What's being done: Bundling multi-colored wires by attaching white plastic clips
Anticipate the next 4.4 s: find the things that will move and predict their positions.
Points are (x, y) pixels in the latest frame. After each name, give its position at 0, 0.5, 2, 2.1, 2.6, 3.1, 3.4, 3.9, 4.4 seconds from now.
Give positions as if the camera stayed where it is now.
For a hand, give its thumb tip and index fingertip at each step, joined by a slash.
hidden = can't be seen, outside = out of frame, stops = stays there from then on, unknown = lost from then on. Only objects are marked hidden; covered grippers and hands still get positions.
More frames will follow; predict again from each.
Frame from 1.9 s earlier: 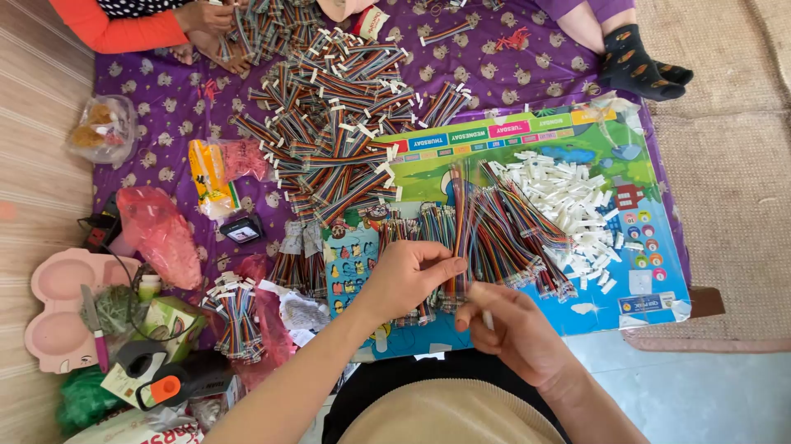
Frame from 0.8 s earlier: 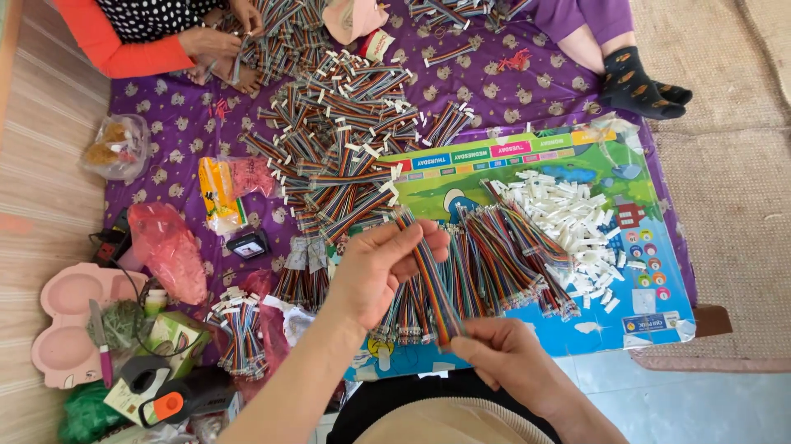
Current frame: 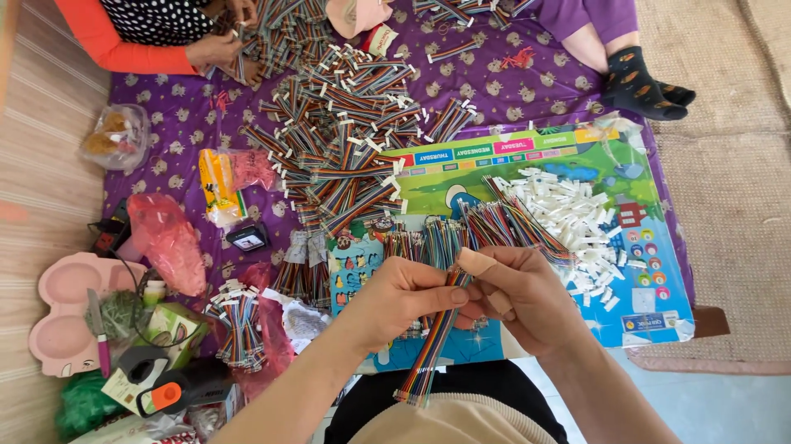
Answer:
multi-colored wire bundle: (434, 338) (424, 338) (408, 329) (400, 329) (379, 355) (392, 352) (383, 348) (380, 345) (376, 345)
white plastic clip: hidden hidden (485, 292) (478, 282) (445, 322) (453, 324) (456, 332) (455, 334) (449, 333)
left hand: (468, 298)/(477, 298) (457, 298)/(461, 303) (452, 285)/(460, 291) (440, 288)/(446, 294) (437, 338)/(442, 347) (448, 357)/(447, 367) (442, 354)/(436, 369) (441, 355)/(432, 368) (438, 356)/(424, 365)
right hand: (463, 258)/(452, 279) (453, 253)/(442, 283) (485, 256)/(446, 251) (487, 272)/(453, 243) (454, 332)/(442, 326) (458, 332)/(450, 323) (463, 338)/(452, 325) (464, 332)/(451, 318) (456, 332)/(448, 322)

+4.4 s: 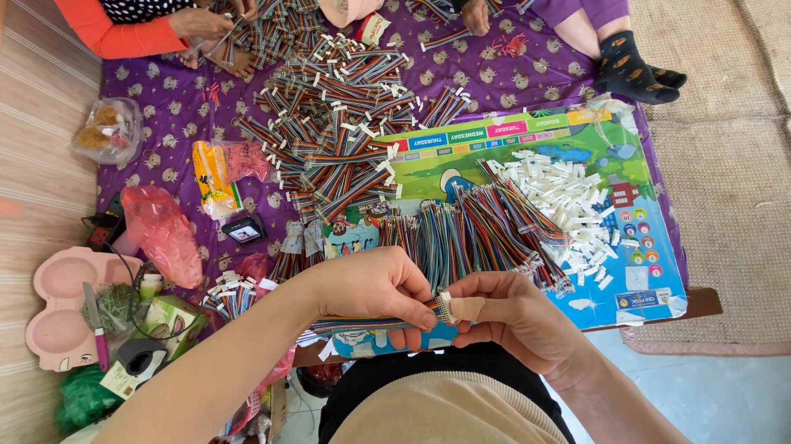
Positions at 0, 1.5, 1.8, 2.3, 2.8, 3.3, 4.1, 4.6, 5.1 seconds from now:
multi-colored wire bundle: (374, 323) (412, 293) (398, 202) (365, 154) stops
multi-colored wire bundle: hidden hidden hidden hidden hidden hidden (498, 235) (487, 217) (445, 224)
white plastic clip: (446, 307) (442, 284) (420, 197) hidden hidden hidden hidden hidden hidden
left hand: (435, 327)/(421, 338) (433, 292)/(415, 306) (405, 207)/(408, 213) (408, 226)/(410, 215) (469, 305)/(471, 281) (539, 262)/(522, 249) (512, 269)/(500, 263) (485, 258)/(498, 254) (472, 258)/(482, 245)
right hand: (453, 307)/(444, 299) (442, 290)/(437, 283) (516, 222)/(515, 217) (554, 182)/(564, 178) (580, 173)/(579, 176) (614, 191)/(607, 175) (527, 261)/(520, 266) (486, 268)/(493, 286) (465, 270)/(473, 291)

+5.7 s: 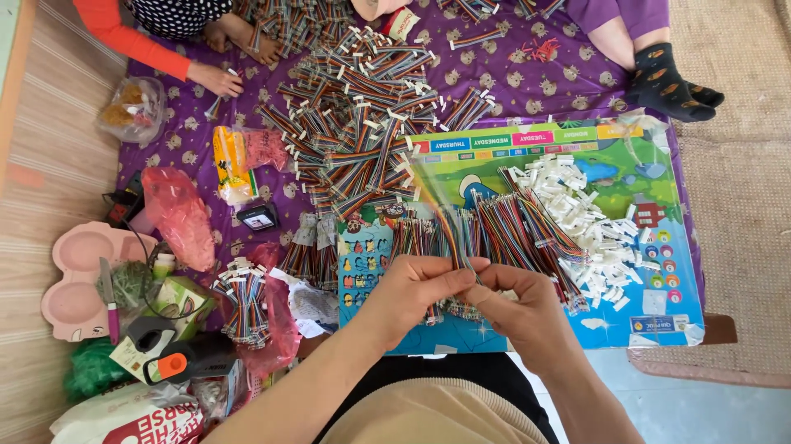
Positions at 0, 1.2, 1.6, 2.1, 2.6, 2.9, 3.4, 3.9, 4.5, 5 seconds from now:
multi-colored wire bundle: (450, 234) (442, 246) (437, 255) (445, 319) (438, 327) (437, 325) (432, 330) (429, 336) (420, 335) (413, 317)
handful of white plastic clips: hidden (508, 306) (509, 323) (527, 261) hidden hidden hidden (510, 268) (500, 271) (505, 264)
left hand: (472, 277)/(484, 277) (475, 281)/(483, 275) (420, 209)/(437, 205) (473, 281)/(477, 284) (472, 286)/(474, 294) (469, 292)/(473, 297) (465, 298)/(468, 301) (466, 304)/(468, 304) (460, 301)/(463, 300) (457, 270)/(461, 277)
right hand: (465, 285)/(481, 310) (465, 299)/(482, 318) (466, 318)/(466, 335) (486, 249)/(473, 257) (476, 251)/(456, 253) (483, 251)/(466, 255) (478, 255)/(468, 277) (464, 261)/(451, 264) (449, 264)/(442, 261) (453, 243)/(440, 246)

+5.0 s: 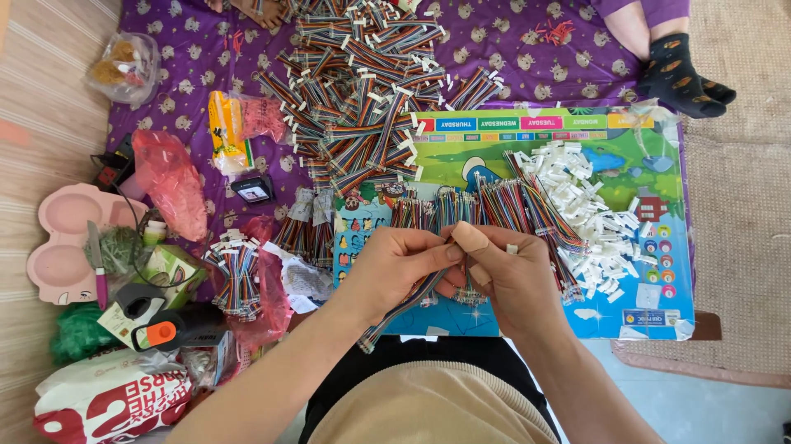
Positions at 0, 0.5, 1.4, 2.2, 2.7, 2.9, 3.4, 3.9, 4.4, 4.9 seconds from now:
multi-colored wire bundle: (410, 298) (401, 298) (396, 325) (390, 312) (386, 311) (386, 312) (391, 316) (392, 316) (407, 316) (433, 284)
handful of white plastic clips: (510, 250) (487, 272) (501, 307) (516, 320) (512, 314) (508, 311) (498, 304) (489, 298) (489, 303) (488, 286)
white plastic clip: hidden hidden (464, 289) (466, 298) (464, 301) (463, 300) (458, 299) (449, 298) (449, 299) (454, 279)
left hand: (459, 254)/(462, 262) (450, 256)/(453, 264) (459, 306)/(462, 310) (450, 314)/(453, 317) (449, 318)/(453, 318) (446, 315)/(451, 315) (444, 313)/(447, 317) (441, 311)/(443, 319) (439, 308)/(442, 328) (448, 290)/(436, 313)
right hand: (456, 226)/(443, 228) (498, 242)/(451, 226) (466, 299)/(449, 279) (476, 303)/(462, 290) (474, 307)/(462, 295) (468, 308)/(460, 297) (462, 305)/(458, 298) (450, 306)/(450, 299) (449, 308)/(449, 301) (453, 288)/(453, 282)

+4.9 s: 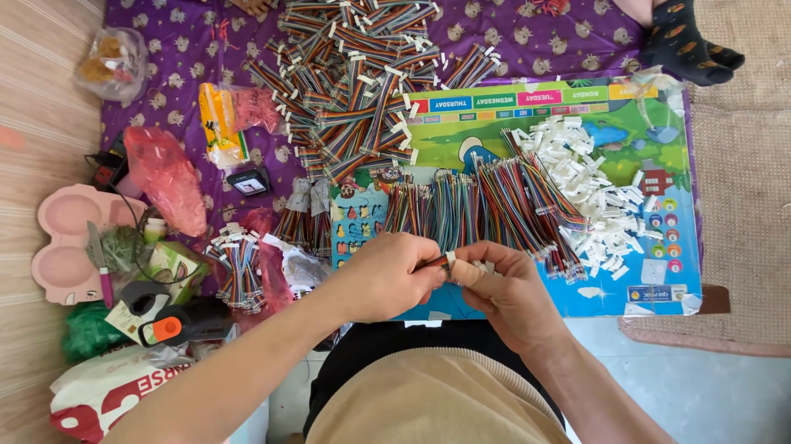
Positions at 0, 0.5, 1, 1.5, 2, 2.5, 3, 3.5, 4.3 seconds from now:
multi-colored wire bundle: (424, 266) (392, 165) (370, 94) stops
multi-colored wire bundle: hidden hidden (545, 183) (545, 183) (552, 197) (495, 226) (467, 232) (440, 233) (451, 201)
handful of white plastic clips: (484, 266) hidden hidden hidden hidden hidden hidden hidden (516, 300)
left hand: (443, 272)/(431, 296) (392, 131)/(395, 107) (437, 209)/(442, 190) (435, 227)/(441, 210) (445, 236)/(450, 221) (523, 255)/(547, 238) (475, 218)/(479, 251) (396, 138)/(406, 170) (483, 249)/(491, 250)
right hand: (449, 270)/(449, 263) (536, 212)/(541, 218) (541, 210)/(554, 209) (579, 199)/(577, 198) (584, 229)/(588, 227) (530, 250)/(505, 240) (479, 288)/(516, 300) (471, 273)/(497, 303) (503, 258)/(490, 283)

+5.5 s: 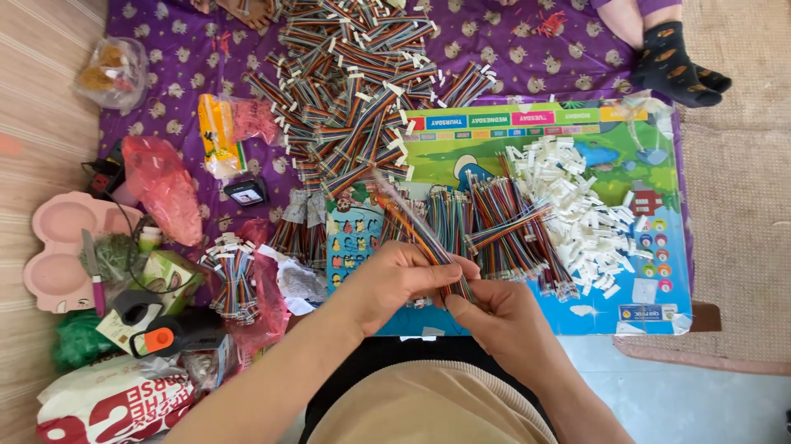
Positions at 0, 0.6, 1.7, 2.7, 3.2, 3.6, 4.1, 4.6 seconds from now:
multi-colored wire bundle: (423, 237) (427, 237) (422, 280) (451, 280) (450, 281) (447, 281) (448, 282) (440, 297)
left hand: (461, 272)/(466, 287) (467, 277)/(466, 293) (430, 238)/(441, 240) (443, 250)/(421, 280) (436, 240)/(428, 252) (450, 275)/(466, 272) (445, 258)/(465, 258) (441, 244)/(454, 249)
right hand: (445, 297)/(485, 328) (450, 285)/(481, 322) (425, 356)/(418, 363) (441, 288)/(433, 308) (445, 288)/(432, 304) (443, 289)/(430, 307) (439, 292)/(431, 310) (429, 300)/(423, 319)

